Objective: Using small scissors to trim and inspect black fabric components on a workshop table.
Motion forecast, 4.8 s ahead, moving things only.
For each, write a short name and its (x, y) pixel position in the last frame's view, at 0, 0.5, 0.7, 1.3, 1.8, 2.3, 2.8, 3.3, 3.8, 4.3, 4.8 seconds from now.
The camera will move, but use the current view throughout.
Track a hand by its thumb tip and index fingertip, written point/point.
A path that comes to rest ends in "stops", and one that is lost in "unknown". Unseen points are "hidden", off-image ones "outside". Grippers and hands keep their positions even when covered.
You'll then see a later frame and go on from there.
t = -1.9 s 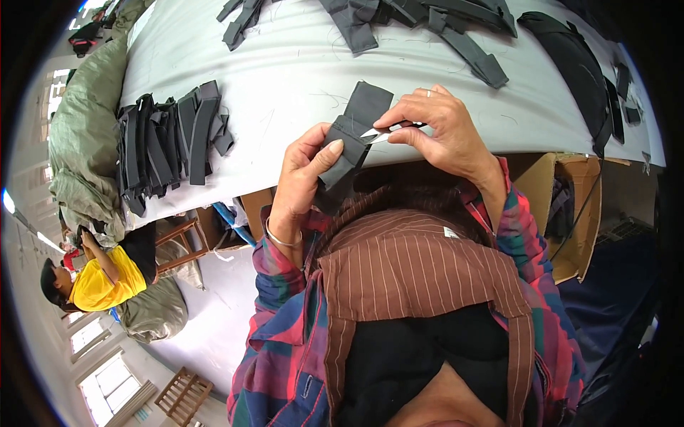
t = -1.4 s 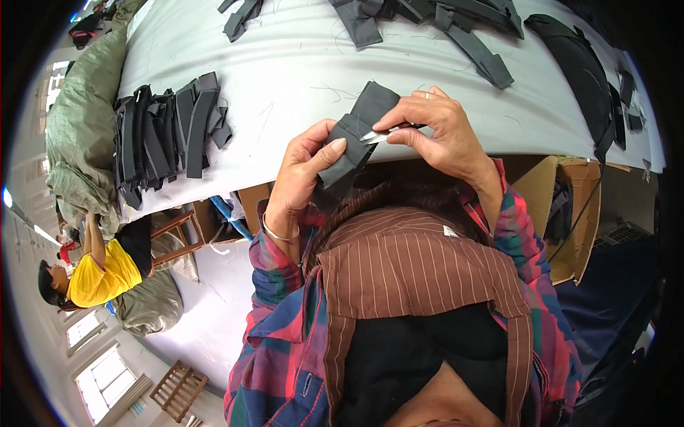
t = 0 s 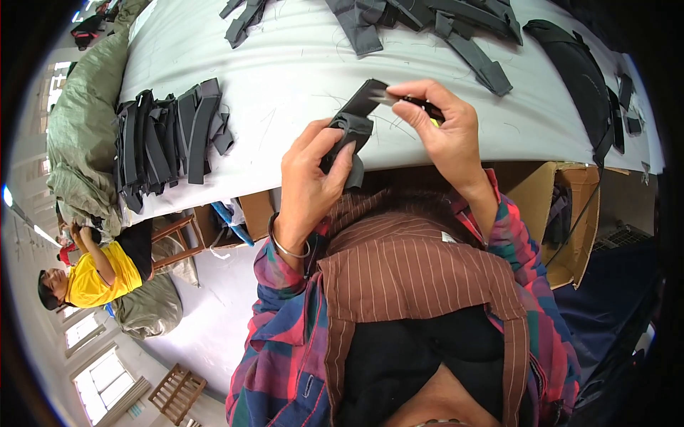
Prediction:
black fabric strap piece: (352, 128) (330, 114) (333, 111) (352, 116) (342, 113) (339, 112) (333, 110) (372, 145) (378, 139) (368, 176) (382, 156)
small thread snips with green cord: (406, 102) (401, 121) (385, 143) (392, 133) (410, 130) (403, 146) (398, 147) (419, 127) (416, 99) (422, 99) (434, 82)
left hand: (350, 150)/(346, 140) (323, 136)/(325, 131) (335, 143)/(316, 118) (349, 145)/(363, 125) (361, 142)/(355, 119) (356, 141)/(350, 118) (356, 138)/(350, 116) (353, 141)/(357, 130) (369, 136)/(360, 108) (364, 129)/(374, 113) (373, 111)/(379, 113)
right hand: (395, 107)/(395, 95) (391, 131)/(389, 113) (375, 164)/(365, 134) (375, 138)/(379, 130) (395, 140)/(395, 124) (401, 154)/(402, 143) (385, 158)/(389, 148) (389, 128)/(392, 130) (397, 111)/(399, 125) (403, 109)/(395, 83) (429, 90)/(425, 71)

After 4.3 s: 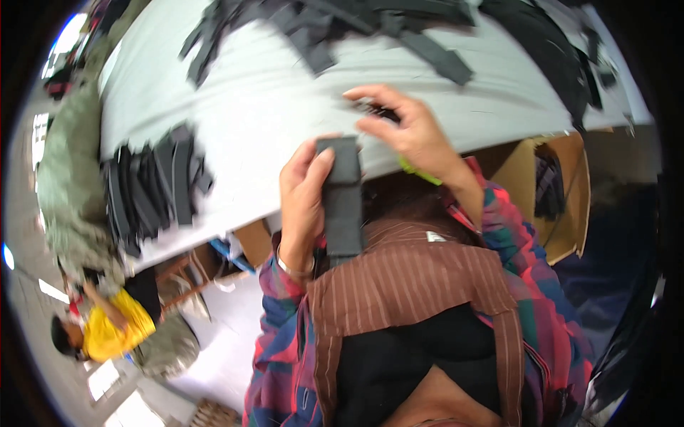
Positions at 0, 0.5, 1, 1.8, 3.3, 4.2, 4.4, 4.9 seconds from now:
black fabric strap piece: (342, 197) (351, 175) (403, 151) (401, 146) (332, 158) (339, 187) stops
small thread snips with green cord: (378, 110) (389, 88) (417, 76) (425, 73) (346, 103) (350, 144) (345, 146) (354, 157)
left hand: (328, 153)/(336, 134) (334, 133)/(341, 133) (396, 131)/(397, 137) (393, 133)/(393, 133) (296, 127)/(301, 104) (294, 139)/(302, 137) (289, 140)/(298, 139) (317, 175)/(309, 134)
right hand: (362, 125)/(349, 100) (385, 98)/(378, 79) (423, 86)/(415, 69) (430, 81)/(421, 66) (343, 114)/(337, 99) (353, 155)/(345, 140) (346, 153)/(340, 142) (355, 164)/(350, 152)

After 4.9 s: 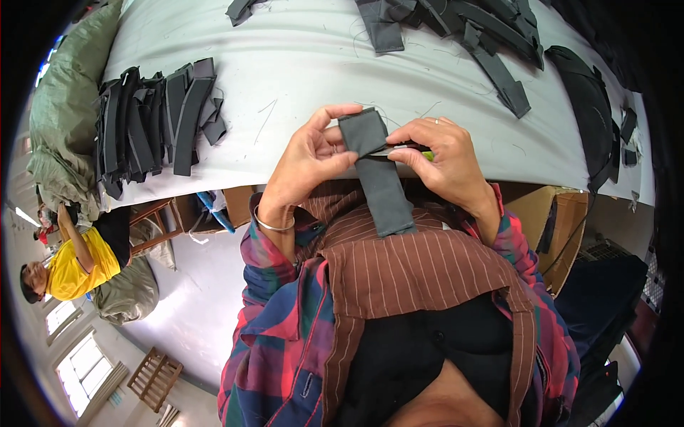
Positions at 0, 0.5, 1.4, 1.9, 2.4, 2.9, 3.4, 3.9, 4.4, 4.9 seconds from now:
black fabric strap piece: (377, 173) (383, 172) (378, 170) (372, 124) (349, 95) (367, 93) (343, 99) (337, 95) (328, 92) (328, 92)
small thread snips with green cord: (400, 148) (398, 132) (388, 142) (433, 114) (405, 118) (402, 137) (391, 153) (418, 125) (418, 118) (417, 115)
left hand: (358, 155)/(359, 109) (355, 149)/(367, 111) (354, 111)/(354, 118) (374, 130)/(380, 96) (351, 130)/(372, 100) (332, 92)/(339, 75) (328, 82)/(321, 77) (318, 105)/(331, 97) (342, 109)/(340, 88) (347, 111)/(343, 87)
right hand: (399, 156)/(397, 143) (393, 137)/(389, 123) (386, 147)/(388, 135) (402, 122)/(393, 79) (387, 128)/(392, 105) (403, 143)/(392, 125) (403, 157)/(386, 144) (414, 132)/(410, 115) (413, 123)/(412, 106) (412, 118)/(413, 106)

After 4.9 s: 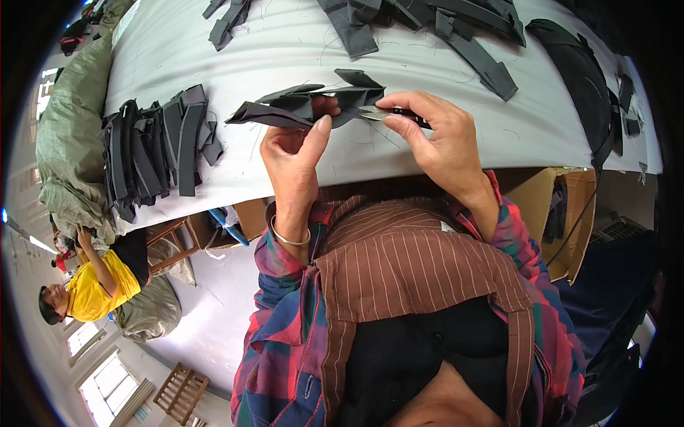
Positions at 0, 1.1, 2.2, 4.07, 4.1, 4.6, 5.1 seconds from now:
black fabric strap piece: (305, 105) (301, 96) (352, 145) (342, 116) (342, 116) (335, 139) (336, 134)
small thread snips with green cord: (393, 114) (382, 100) (396, 71) (400, 89) (400, 89) (385, 115) (391, 117)
left hand: (324, 121)/(320, 98) (307, 96)/(287, 81) (358, 138)/(345, 90) (337, 138)/(350, 97) (337, 137)/(350, 95) (318, 109)/(336, 107) (334, 112)/(326, 86)
right hand: (388, 118)/(389, 106) (384, 101)/(375, 95) (390, 75)/(392, 66) (396, 93)/(375, 85) (397, 93)/(373, 86) (377, 118)/(354, 114) (387, 119)/(376, 106)

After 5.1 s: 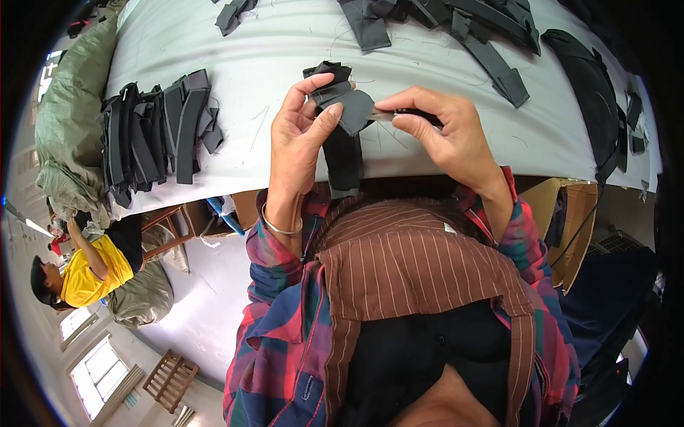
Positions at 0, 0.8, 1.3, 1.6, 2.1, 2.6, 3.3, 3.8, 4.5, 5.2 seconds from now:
black fabric strap piece: (342, 128) (355, 126) (361, 130) (342, 130) (342, 126) (343, 126) (356, 118) (362, 109) (366, 124) (372, 131)
small thread snips with green cord: (401, 115) (382, 104) (381, 113) (395, 100) (394, 116) (395, 117) (408, 91) (420, 133) (419, 93) (400, 93)
left hand: (342, 106)/(334, 78) (354, 132)/(351, 84) (357, 141)/(366, 93) (330, 107)/(336, 112) (348, 123)/(339, 98) (349, 126)/(345, 97) (371, 138)/(341, 86) (351, 89)/(353, 88) (354, 101)/(363, 103) (360, 109)/(370, 116)
right hand: (396, 117)/(386, 103) (382, 110)/(378, 102) (382, 114)/(375, 107) (396, 103)/(391, 99) (390, 117)/(388, 111) (393, 119)/(392, 115) (384, 91)/(388, 83) (414, 114)/(401, 105) (415, 109)/(415, 81) (408, 102)/(405, 83)

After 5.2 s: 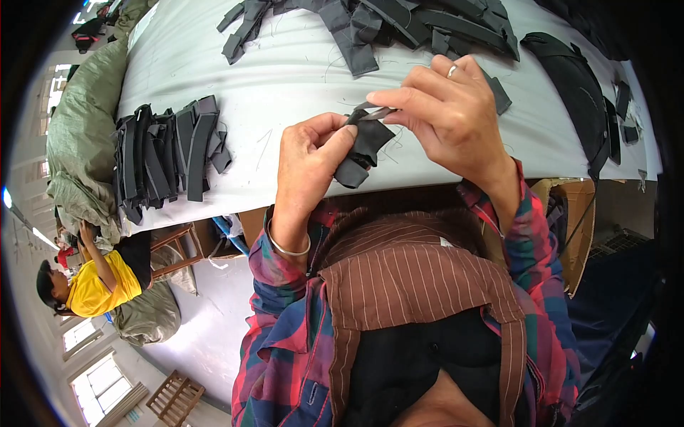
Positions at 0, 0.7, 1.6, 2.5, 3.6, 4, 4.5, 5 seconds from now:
black fabric strap piece: (362, 146) (353, 144) (341, 137) (341, 140) (337, 110) (338, 110) (333, 112) (366, 113)
small thread snips with green cord: (383, 110) (377, 110) (397, 116) (390, 124) (385, 139) (379, 139) (384, 138) (399, 151)
left hand: (351, 127)/(361, 133) (343, 126)/(354, 132) (331, 123)/(344, 133) (330, 125)/(344, 135) (351, 141)/(334, 133) (354, 139)/(336, 134) (338, 138)/(315, 132) (354, 134)/(337, 122)
right hand: (390, 117)/(385, 100) (387, 113)/(385, 106) (408, 121)/(400, 116) (401, 128)/(393, 121) (390, 145)/(386, 132) (378, 145)/(379, 134) (378, 142)/(373, 127) (377, 152)/(374, 143)

